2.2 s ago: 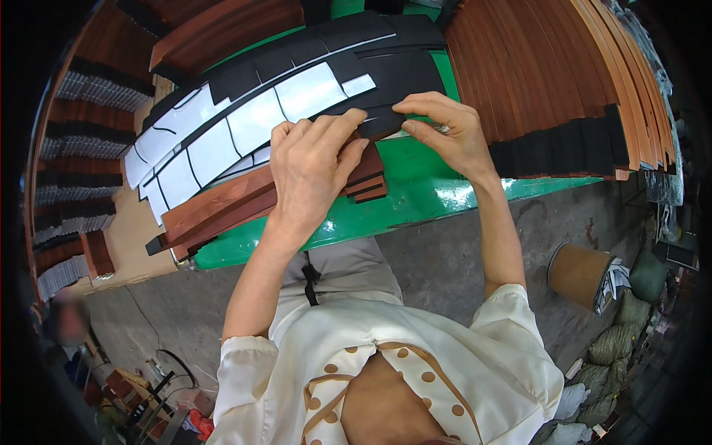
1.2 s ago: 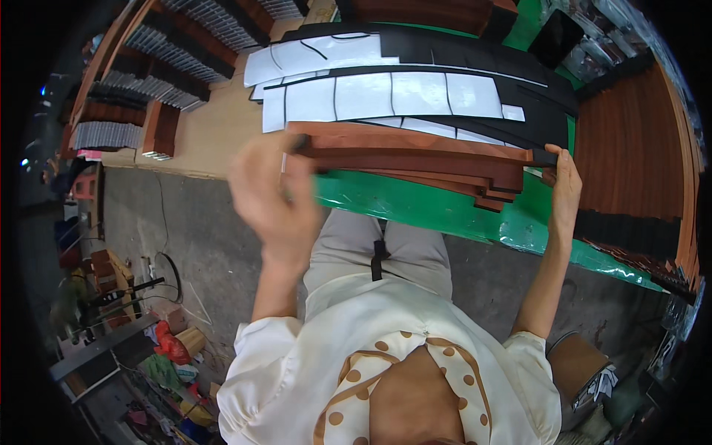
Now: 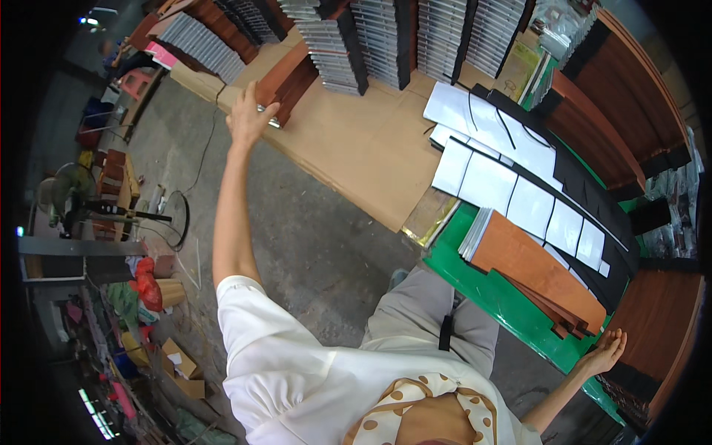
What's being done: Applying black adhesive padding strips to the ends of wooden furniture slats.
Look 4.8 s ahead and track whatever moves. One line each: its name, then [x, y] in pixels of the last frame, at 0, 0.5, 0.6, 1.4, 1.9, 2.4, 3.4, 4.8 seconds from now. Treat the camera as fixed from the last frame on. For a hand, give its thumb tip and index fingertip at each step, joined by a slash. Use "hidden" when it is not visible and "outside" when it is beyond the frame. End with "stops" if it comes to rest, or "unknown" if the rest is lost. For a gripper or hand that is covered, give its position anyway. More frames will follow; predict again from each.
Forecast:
curved reddish-brown wooden slat: [280, 76] [251, 78] [236, 90] [563, 290] [554, 290] [554, 290] [554, 290] [584, 300]
black adhesive pad: hidden hidden hidden hidden [595, 193] [556, 171] [598, 212] [530, 262]
left hand: [276, 108]/[253, 81] [212, 116]/[223, 114] [198, 160]/[212, 152] [507, 274]/[510, 247] [507, 202]/[522, 171] [521, 192]/[531, 171] [582, 206]/[574, 194] [513, 266]/[520, 242]
right hand: [619, 341]/[622, 333] [619, 341]/[624, 332] [622, 345]/[626, 336] [581, 308]/[594, 296] [608, 279]/[624, 253] [554, 184]/[556, 177] [590, 214]/[596, 217] [527, 269]/[534, 250]

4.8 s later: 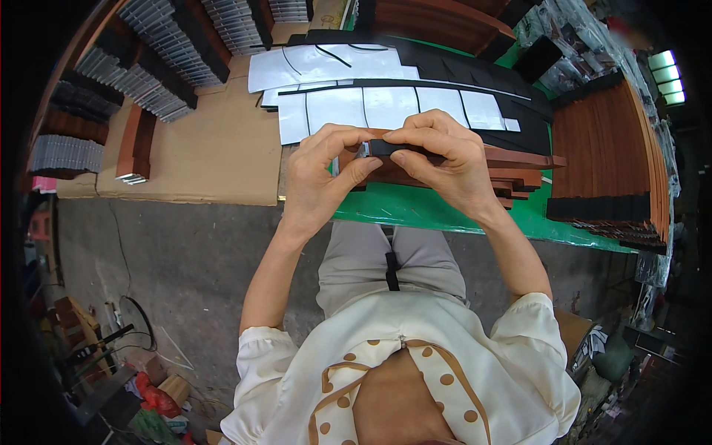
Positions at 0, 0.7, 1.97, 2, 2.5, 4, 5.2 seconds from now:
curved reddish-brown wooden slat: [493, 157] [493, 156] [488, 156] [489, 157] [474, 155] [435, 189] [414, 158]
black adhesive pad: [382, 147] [379, 151] [373, 148] [372, 149] [351, 154] [316, 198] [290, 156]
black adhesive pad: hidden hidden hidden hidden hidden [526, 107] [550, 156]
left hand: [380, 165]/[372, 138] [376, 166]/[368, 142] [373, 165]/[364, 141] [370, 164]/[364, 140] [355, 168]/[367, 148] [463, 136]/[477, 129] [534, 167]/[534, 152]
right hand: [399, 159]/[389, 136] [398, 159]/[386, 138] [395, 160]/[386, 137] [396, 162]/[387, 138] [396, 171]/[390, 152] [530, 105]/[524, 104] [556, 166]/[559, 154]

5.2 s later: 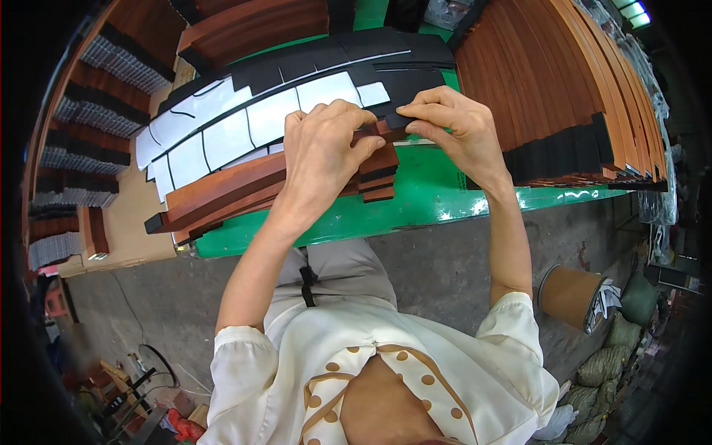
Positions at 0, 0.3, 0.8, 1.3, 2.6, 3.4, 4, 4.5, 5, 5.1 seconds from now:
curved reddish-brown wooden slat: [273, 176] [273, 176] [272, 177] [272, 178] [259, 177] [215, 179] stops
curved reddish-brown wooden slat: [91, 231] [91, 231] [91, 231] [91, 231] [91, 231] [89, 224] [83, 258] [161, 239] [242, 172] [237, 171]
black adhesive pad: [156, 224] [155, 225] [154, 226] [153, 226] [201, 220] hidden hidden hidden hidden hidden
black adhesive pad: [395, 119] [389, 121] [386, 125] [391, 122] [388, 144] hidden hidden hidden hidden hidden
left hand: [377, 143]/[367, 124] [377, 141]/[367, 126] [377, 140]/[367, 126] [379, 135]/[369, 124] [156, 234]/[161, 221] [106, 241]/[86, 239] [104, 318]/[108, 303] [124, 293]/[143, 252] [177, 221]/[172, 202] [176, 225]/[172, 199]
right hand: [410, 128]/[407, 111] [404, 132]/[398, 114] [402, 133]/[395, 115] [407, 127]/[400, 105] [436, 122]/[427, 113] [480, 117]/[482, 102] [417, 121]/[406, 112] [208, 203]/[172, 191] [293, 161]/[275, 135] [291, 168]/[268, 129]

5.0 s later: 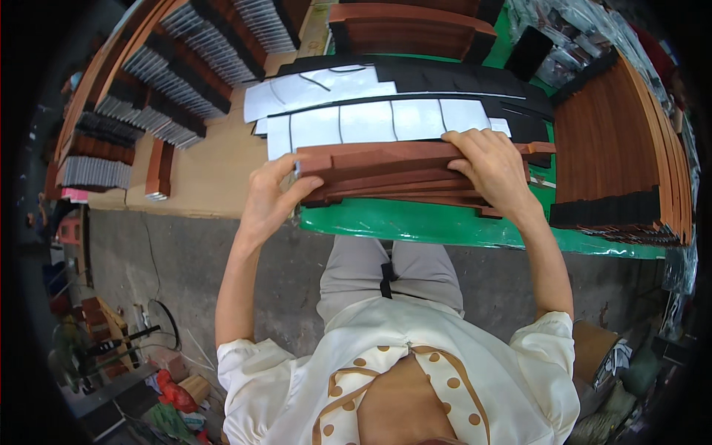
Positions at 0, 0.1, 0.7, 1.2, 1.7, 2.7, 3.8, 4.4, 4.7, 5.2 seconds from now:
curved reddish-brown wooden slat: [417, 158] [416, 155] [410, 170] [410, 170] [410, 170] [460, 155] [458, 155] [447, 152] [444, 167] [444, 167]
black adhesive pad: hidden [386, 71] [383, 74] [385, 76] [355, 52] [323, 160] [322, 162] [319, 166] [321, 172] [321, 172]
left hand: [310, 183]/[309, 161] [312, 186]/[311, 159] [364, 115]/[370, 96] [369, 122]/[373, 102] [343, 59]/[338, 66] [322, 178]/[312, 154] [321, 175]/[313, 157] [313, 176]/[313, 160] [276, 169]/[278, 137] [357, 142]/[375, 128]
right hand: [455, 165]/[452, 138] [454, 170]/[450, 131] [397, 88]/[394, 80] [398, 85]/[396, 81] [377, 55]/[378, 53] [344, 165]/[333, 148] [341, 167]/[330, 151] [345, 179]/[333, 165] [422, 89]/[407, 55] [506, 122]/[502, 114]

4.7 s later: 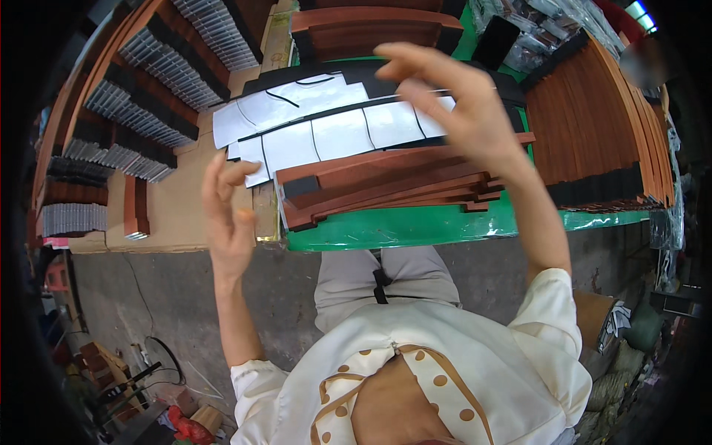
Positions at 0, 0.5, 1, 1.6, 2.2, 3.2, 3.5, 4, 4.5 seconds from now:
black adhesive pad: [300, 187] [300, 187] [300, 187] [300, 187] [300, 187] [300, 187] [300, 187] [279, 195] [278, 195]
black adhesive pad: hidden hidden [457, 107] [506, 84] [552, 119] [528, 162] [525, 154] [509, 137] [508, 137]
left hand: [258, 200]/[254, 164] [333, 154]/[350, 138] [428, 155]/[450, 136] [445, 127]/[450, 118] [542, 115]/[535, 107] [509, 166]/[516, 155] [509, 168]/[513, 149] [499, 149]/[493, 137] [497, 148]/[493, 138]
right hand: [402, 97]/[384, 62] [479, 113]/[475, 106] [468, 121]/[463, 110] [510, 81]/[503, 79] [550, 129]/[560, 119] [535, 174]/[539, 158] [533, 162]/[541, 147] [522, 144]/[518, 132] [521, 144]/[517, 132]

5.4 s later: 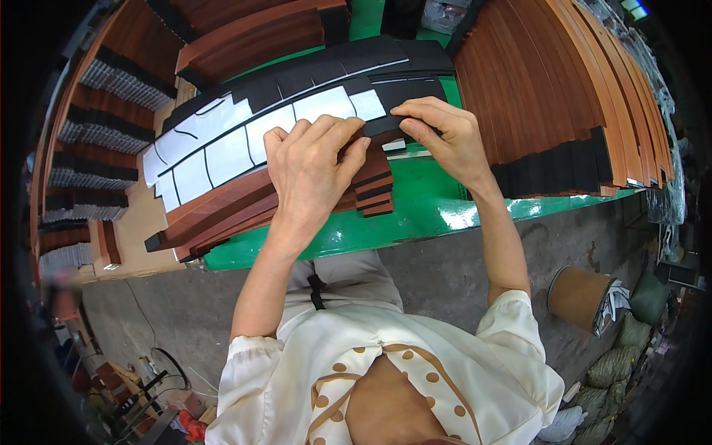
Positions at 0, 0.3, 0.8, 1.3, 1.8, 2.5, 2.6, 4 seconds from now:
curved reddish-brown wooden slat: [261, 191] [263, 187] [250, 187] [226, 205] [262, 198] [268, 188] [279, 189] [281, 239]
stack of curved wooden slats: [261, 214] [261, 214] [261, 214] [261, 214] [261, 214] [362, 202] [361, 204] [279, 194]
black adhesive pad: [154, 241] [152, 240] [150, 241] [167, 259] hidden hidden hidden hidden
black adhesive pad: [382, 127] [392, 122] [405, 117] [362, 163] hidden hidden hidden hidden
left hand: [361, 141]/[357, 126] [357, 146]/[368, 126] [334, 167]/[340, 149] [166, 251]/[161, 234] [165, 250]/[157, 228] [183, 207]/[222, 209] [188, 195]/[227, 204] [198, 220]/[201, 195]
right hand: [404, 126]/[400, 112] [383, 123]/[389, 100] [421, 100]/[407, 88] [436, 128]/[432, 111] [418, 158]/[424, 139] [426, 133]/[397, 160] [445, 130]/[411, 164] [419, 170]/[397, 140]

